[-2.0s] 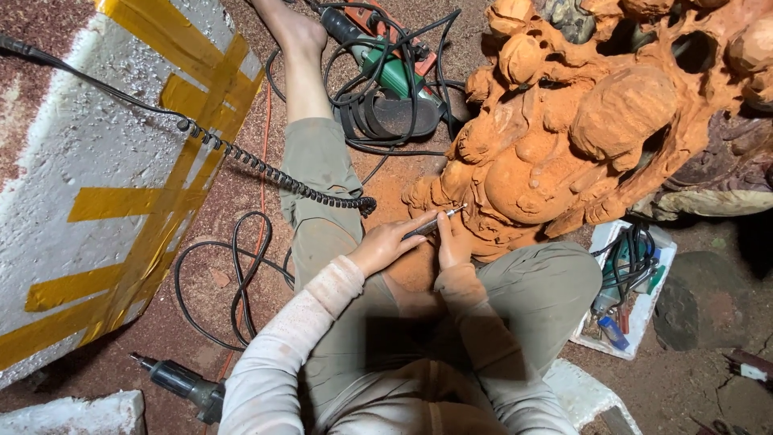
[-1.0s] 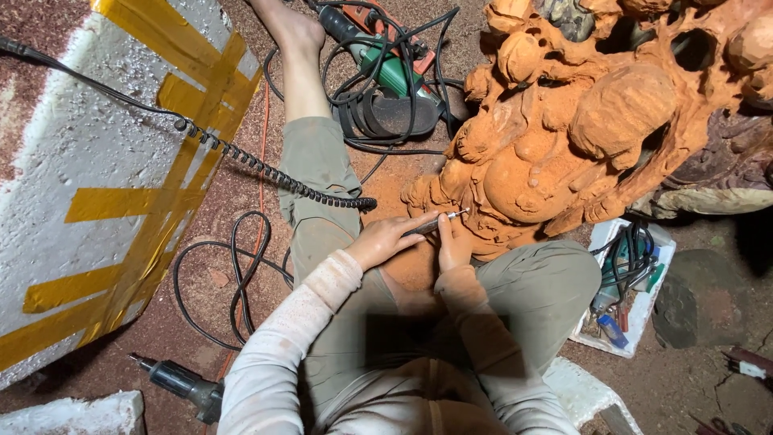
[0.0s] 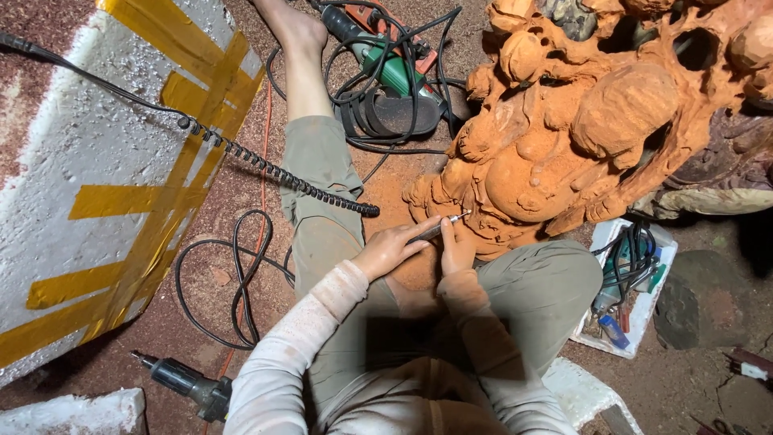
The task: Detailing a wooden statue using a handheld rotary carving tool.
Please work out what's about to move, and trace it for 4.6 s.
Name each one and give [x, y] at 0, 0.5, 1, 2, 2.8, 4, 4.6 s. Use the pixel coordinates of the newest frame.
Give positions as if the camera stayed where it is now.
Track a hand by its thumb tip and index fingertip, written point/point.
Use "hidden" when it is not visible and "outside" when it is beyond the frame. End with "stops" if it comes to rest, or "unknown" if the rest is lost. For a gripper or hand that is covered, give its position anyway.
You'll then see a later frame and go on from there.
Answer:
slim dark rotary carving handpiece: [432, 231] [433, 236] [432, 234] [442, 252] [452, 253] [445, 256] [443, 253]
left hand: [426, 243]/[437, 215] [431, 249]/[440, 220] [431, 248]/[437, 218] [440, 269]/[446, 237] [454, 269]/[452, 238] [448, 274]/[448, 240] [448, 274]/[448, 240]
right hand: [442, 222]/[443, 217] [445, 223]/[441, 231] [441, 221]/[440, 228] [449, 233]/[446, 239] [456, 229]/[454, 231] [449, 233]/[448, 233] [448, 231]/[448, 234]

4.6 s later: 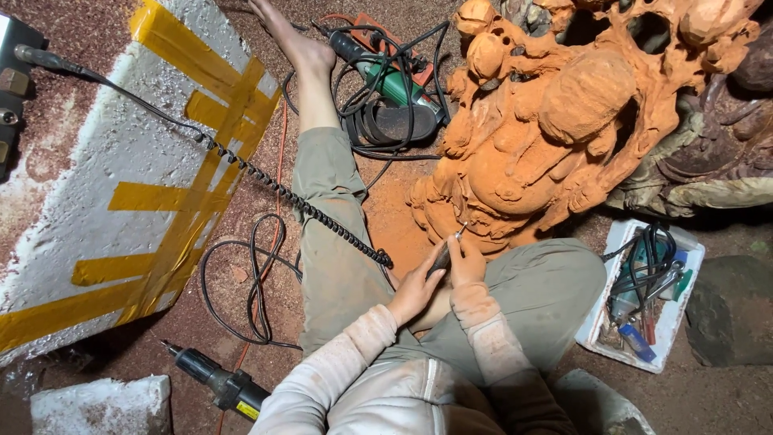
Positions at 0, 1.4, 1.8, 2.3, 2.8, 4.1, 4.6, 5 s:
right hand: [448, 236]/[450, 240] [450, 231]/[451, 238] [458, 232]/[461, 237] [457, 237]/[460, 242] [465, 232]/[465, 244] [458, 238]/[461, 245] stops

